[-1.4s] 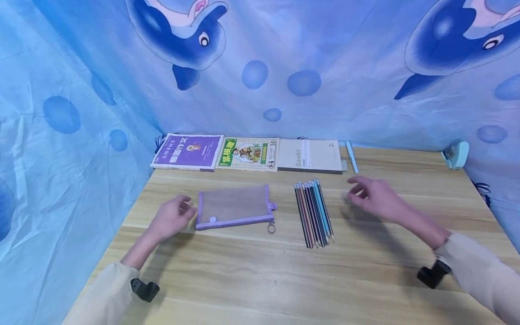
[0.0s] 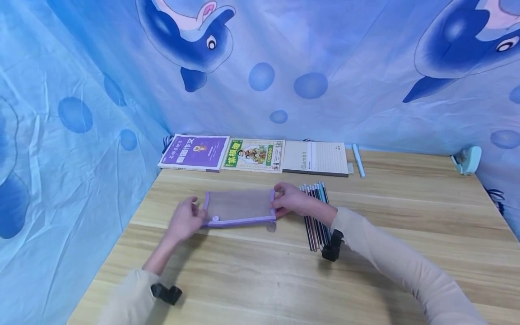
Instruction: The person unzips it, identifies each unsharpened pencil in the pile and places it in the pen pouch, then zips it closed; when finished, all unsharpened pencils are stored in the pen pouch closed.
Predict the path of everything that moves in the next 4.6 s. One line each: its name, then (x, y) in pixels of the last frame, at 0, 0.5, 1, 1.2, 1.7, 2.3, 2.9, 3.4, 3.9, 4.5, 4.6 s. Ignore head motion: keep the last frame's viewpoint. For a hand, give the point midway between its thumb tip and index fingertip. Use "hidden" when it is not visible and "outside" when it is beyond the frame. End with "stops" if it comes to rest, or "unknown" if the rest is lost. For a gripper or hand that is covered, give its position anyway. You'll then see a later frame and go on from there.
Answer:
left hand: (199, 207) (263, 232) (267, 225) (266, 230) (268, 221) (265, 221) (266, 222) (267, 224) (235, 227) (197, 233) (197, 233)

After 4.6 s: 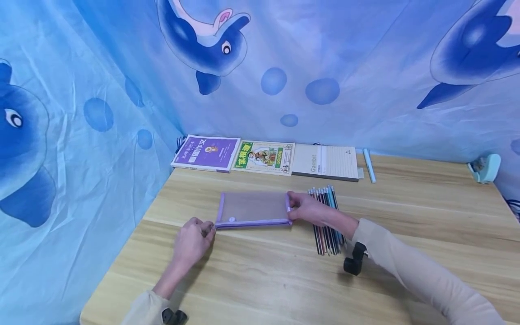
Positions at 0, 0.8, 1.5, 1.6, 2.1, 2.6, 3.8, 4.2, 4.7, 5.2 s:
purple mesh zipper pen pouch: (254, 209) (255, 211) (255, 214) (253, 214) (250, 223) stops
black striped unsharpened pencil: (314, 226) (314, 226) (314, 226) (314, 226) (314, 226) (312, 225) (289, 218) (271, 217) (263, 214) hidden
left hand: (207, 231) (241, 224) (247, 224) (247, 223) (248, 221) (251, 222) (250, 216) (250, 213) stops
right hand: (284, 206) (283, 207) (286, 200) (290, 196) (306, 206) (304, 214) (284, 199) (271, 196) (262, 204) (262, 205)

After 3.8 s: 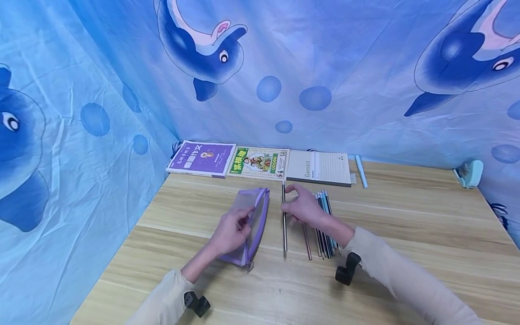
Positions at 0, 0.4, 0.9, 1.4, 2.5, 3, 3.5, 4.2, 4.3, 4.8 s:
black striped unsharpened pencil: (284, 220) (266, 219) (259, 217) hidden hidden hidden hidden hidden hidden hidden
red striped unsharpened pencil: (305, 230) (305, 230) (305, 230) (305, 230) (305, 230) (305, 228) (304, 229) (286, 226) (281, 223) (268, 226)
right hand: (279, 202) (266, 199) (257, 208) (258, 208) (297, 213) (297, 216) (295, 220) (280, 214) (277, 213) (266, 207)

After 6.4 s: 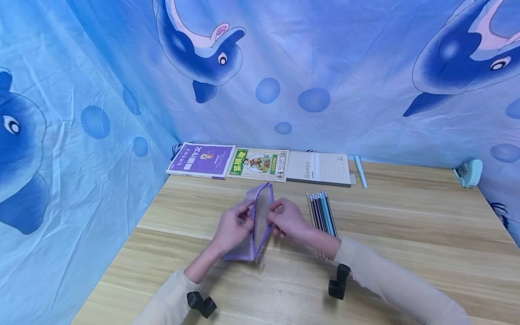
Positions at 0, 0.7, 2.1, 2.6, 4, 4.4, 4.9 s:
yellow unsharpened pencil: hidden hidden (311, 228) (309, 227) (270, 214) (267, 216) hidden
right hand: (265, 216) (301, 206) (303, 218) (300, 217) (270, 202) (265, 208) (265, 210)

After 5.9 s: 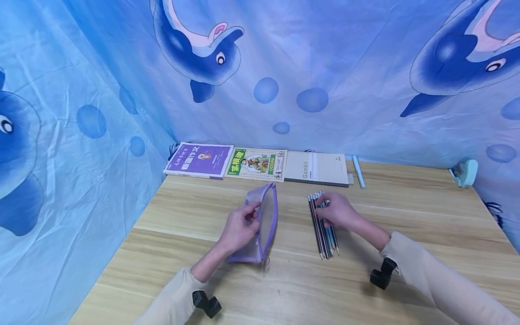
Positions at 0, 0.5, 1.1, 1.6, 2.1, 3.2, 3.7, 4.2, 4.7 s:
dark unsharpened pencil: hidden hidden (320, 228) (317, 226) (316, 225) (278, 218) (272, 215) (272, 217) (282, 214)
black striped sharpened pencil: (315, 227) (315, 227) (313, 228) (304, 230) (300, 237) stops
right hand: (313, 209) (316, 216) (312, 219) (309, 219) (307, 215) (278, 202) (271, 208) (268, 216) (275, 209)

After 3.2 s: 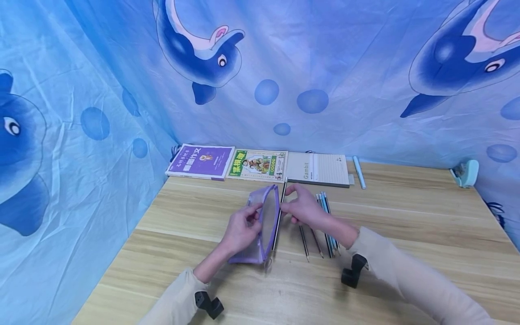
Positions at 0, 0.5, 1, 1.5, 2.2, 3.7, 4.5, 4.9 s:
right hand: (279, 202) (272, 209) (269, 217) (276, 209) (268, 214) (281, 211) (316, 212) (316, 213)

